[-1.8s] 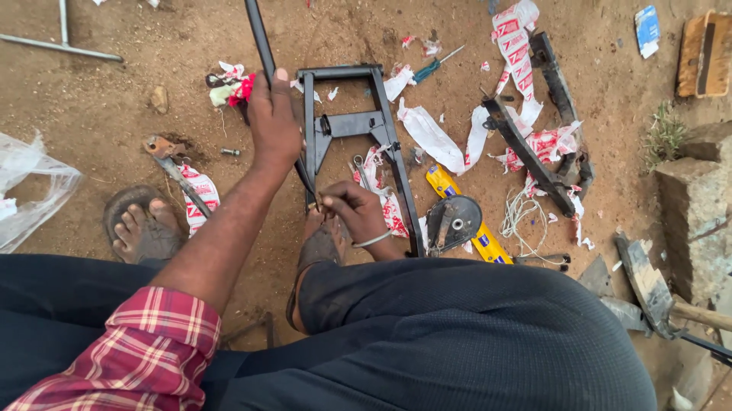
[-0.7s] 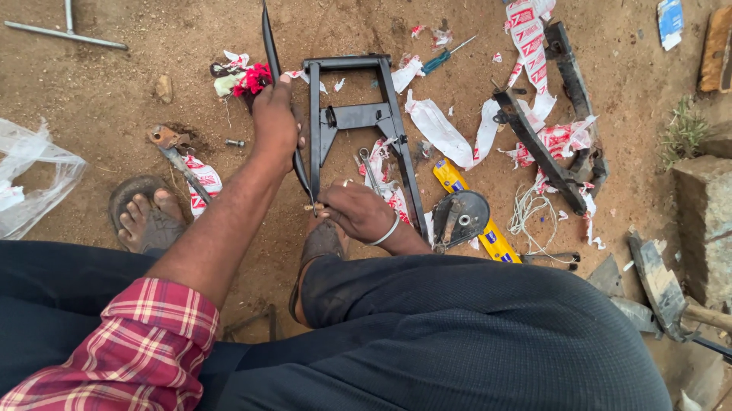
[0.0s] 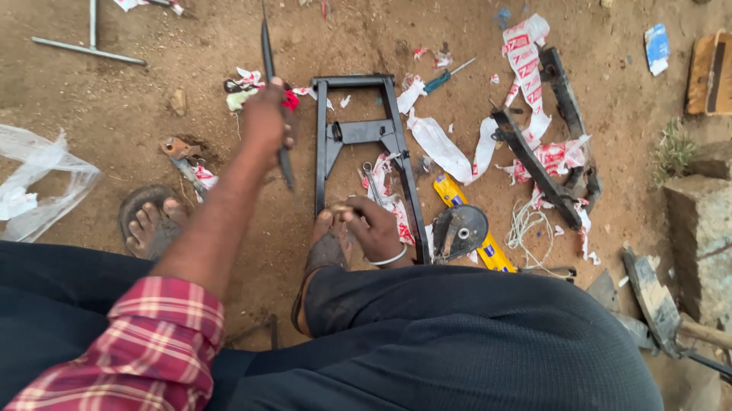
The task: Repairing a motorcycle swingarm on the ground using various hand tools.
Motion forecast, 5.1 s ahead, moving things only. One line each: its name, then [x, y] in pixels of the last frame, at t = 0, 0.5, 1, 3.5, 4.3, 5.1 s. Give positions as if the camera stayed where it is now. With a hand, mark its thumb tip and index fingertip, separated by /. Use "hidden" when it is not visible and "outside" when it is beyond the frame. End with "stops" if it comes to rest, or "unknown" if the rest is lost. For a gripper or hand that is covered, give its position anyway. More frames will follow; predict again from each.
black metal rod with flattened ends: [272, 103] [276, 110] [300, 139] [293, 134] [302, 176] [307, 162]
black motorcycle swingarm: [363, 131] [363, 131] [363, 131] [363, 131] [345, 102] [352, 91]
left hand: [275, 82]/[284, 98] [289, 94]/[278, 109] [318, 169]/[292, 153] [309, 127]/[294, 137] [311, 178]/[299, 178] [316, 161]/[302, 150]
right hand: [339, 217]/[343, 207] [377, 213]/[370, 210] [478, 190]/[474, 187] unknown

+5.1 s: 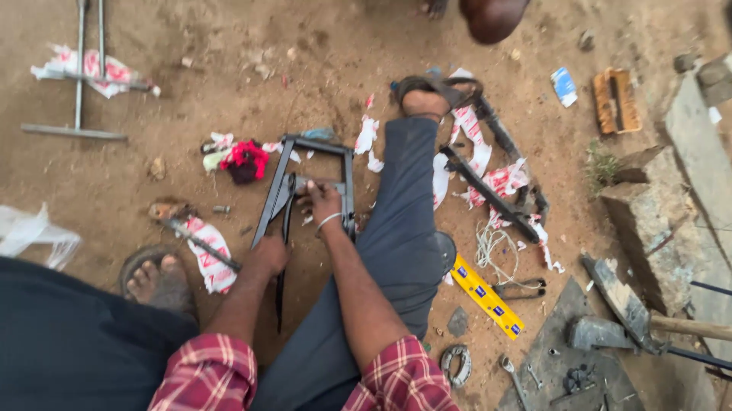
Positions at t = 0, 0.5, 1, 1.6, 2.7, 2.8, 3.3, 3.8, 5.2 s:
black metal rod with flattened ends: [284, 249] [279, 250] [230, 236] [184, 244] [234, 259] [234, 262] [234, 263] [230, 260] [222, 265]
black motorcycle swingarm: [315, 186] [310, 186] [303, 213] stops
silver open-end spanner: hidden hidden hidden hidden [308, 241] [310, 244] [295, 243] [400, 219] [266, 245]
left hand: [291, 247]/[278, 239] [288, 254]/[276, 261] [240, 222]/[234, 223] [202, 237]/[195, 233] [246, 235]/[234, 236] [245, 238]/[234, 238] [244, 242]/[233, 239] [240, 244]/[228, 245] [233, 234]/[227, 243]
right hand: [310, 185]/[308, 185] [315, 188]/[310, 190] [290, 258]/[292, 255] [294, 255]/[296, 250] [302, 268]/[301, 270] [299, 267]/[298, 270] [290, 228]/[292, 224] [406, 230]/[396, 225] [296, 245]/[291, 247]

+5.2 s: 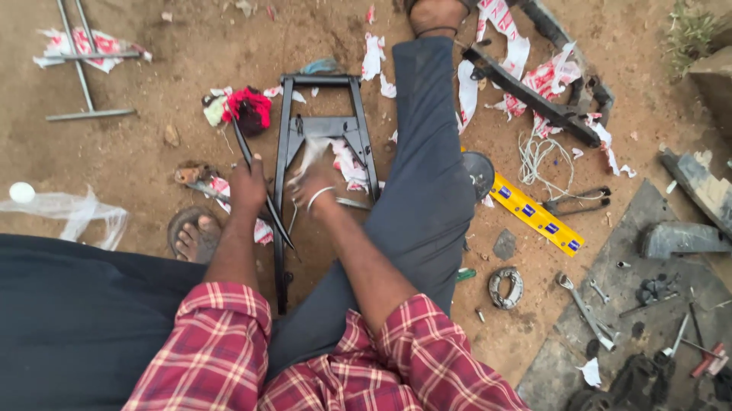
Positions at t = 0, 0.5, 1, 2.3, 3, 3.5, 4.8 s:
black metal rod with flattened ends: [256, 183] [300, 191] [297, 193] [302, 185] [297, 188] stops
silver open-end spanner: [308, 162] [362, 156] [342, 176] hidden hidden hidden hidden
left hand: [258, 150]/[257, 161] [305, 171]/[295, 177] [304, 170]/[294, 175] [307, 173]/[298, 180] [302, 172]/[292, 177] [301, 170]/[293, 176] [307, 172]/[297, 181]
right hand: [326, 156]/[321, 158] [358, 151]/[351, 154] [331, 190]/[336, 187] [320, 126]/[320, 121] [305, 124]/[304, 121] [306, 122]/[305, 121] [313, 126]/[312, 118]

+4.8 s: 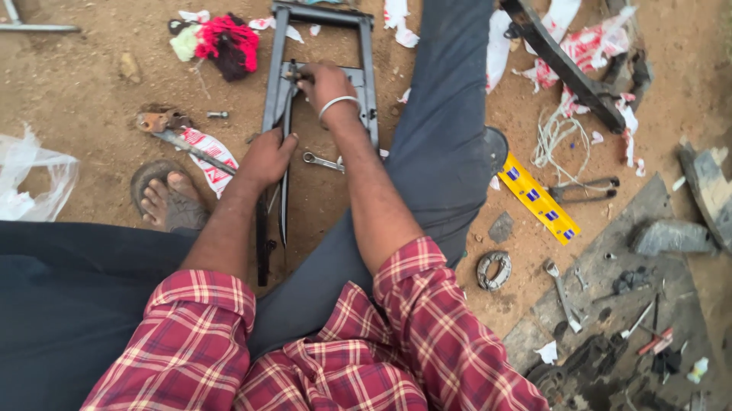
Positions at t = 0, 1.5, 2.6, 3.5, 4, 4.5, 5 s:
black metal rod with flattened ends: [285, 154] [297, 166] [297, 159] [297, 160] [298, 162] stops
long silver ring spanner: [331, 164] [331, 164] [334, 167] [357, 99] [326, 74] [315, 65] [306, 74]
left hand: [293, 134]/[282, 142] [300, 123]/[284, 101] [298, 137]/[289, 95] stops
right hand: [303, 79]/[302, 68] [301, 79]/[296, 66] [336, 155]/[334, 151] [344, 115]/[341, 108] [317, 80]/[328, 84] [314, 81]/[316, 71] [316, 83]/[320, 71]

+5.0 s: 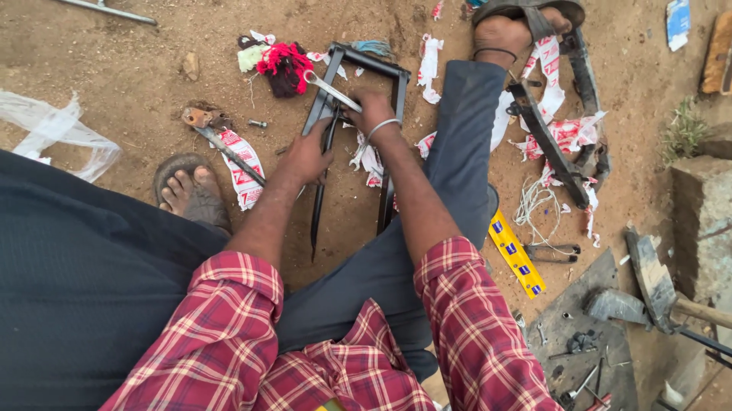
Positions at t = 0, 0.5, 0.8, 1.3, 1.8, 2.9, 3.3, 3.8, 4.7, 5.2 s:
black metal rod with flattened ends: [323, 177] [314, 177] [315, 170] [317, 163] [313, 171] [317, 177] [314, 174] [317, 178] [321, 169] [313, 175]
long silver ring spanner: [345, 100] [359, 118] [340, 124] [335, 186] [326, 178] stops
left hand: [328, 157]/[327, 117] [335, 138]/[334, 112] [332, 128]/[331, 116] [324, 99]/[324, 93] [322, 97]/[321, 94] [320, 99]/[319, 101] [322, 98]/[318, 102] [322, 121]/[324, 99] [339, 127]/[328, 100] [336, 132]/[324, 100]
right hand: [345, 111]/[351, 102] [350, 113]/[347, 122] [337, 122]/[332, 129] [336, 177]/[348, 174] [311, 148]/[320, 145] [314, 151]/[318, 155] [313, 151]/[317, 149] [320, 157]/[326, 147] [348, 156]/[347, 162] [325, 171]/[342, 169]

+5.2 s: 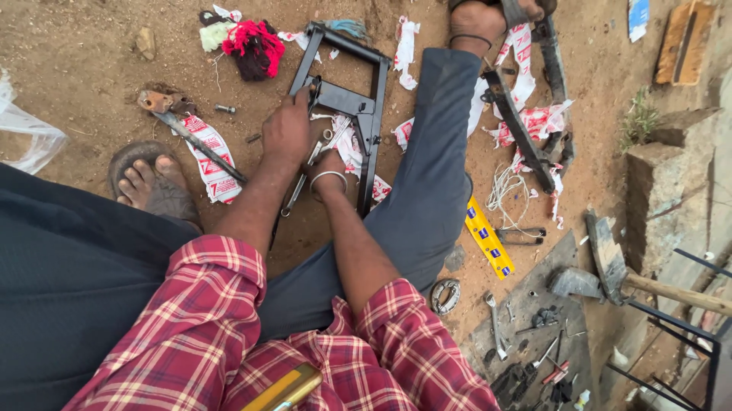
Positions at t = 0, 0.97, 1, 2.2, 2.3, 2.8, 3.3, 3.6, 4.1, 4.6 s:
black metal rod with flattened ends: [291, 169] [294, 158] [294, 158] [298, 162] [299, 165] [300, 167] [300, 164] [302, 155] stops
black motorcycle swingarm: [341, 99] [324, 92] [323, 91] [330, 95] [332, 98] [335, 97] [342, 97] [343, 96] [351, 92] [345, 95]
long silver ring spanner: [305, 174] [262, 5] [267, 16] [335, 69] [346, 119] [322, 205] [314, 203] stops
rusty metal rod with bracket: [192, 138] [192, 138] [192, 138] [192, 138] [192, 138] [192, 138] [192, 138] [192, 138] [205, 133] [163, 91]
left hand: [316, 125]/[303, 90] [294, 120]/[292, 95] [294, 121]/[293, 95] [306, 121]/[294, 86] [307, 122]/[296, 87] [297, 112]/[299, 87] [315, 114]/[305, 84] [271, 76]/[259, 59] [199, 114]/[168, 122] [155, 65]/[106, 56]
right hand: [302, 164]/[319, 162] [310, 18]/[311, 10] [319, 21]/[319, 14] [359, 86]/[364, 87] [363, 132]/[366, 136] [319, 217]/[327, 208] [317, 197]/[324, 197] [372, 151]/[373, 151] [384, 131]/[382, 131] [390, 137]/[393, 135]

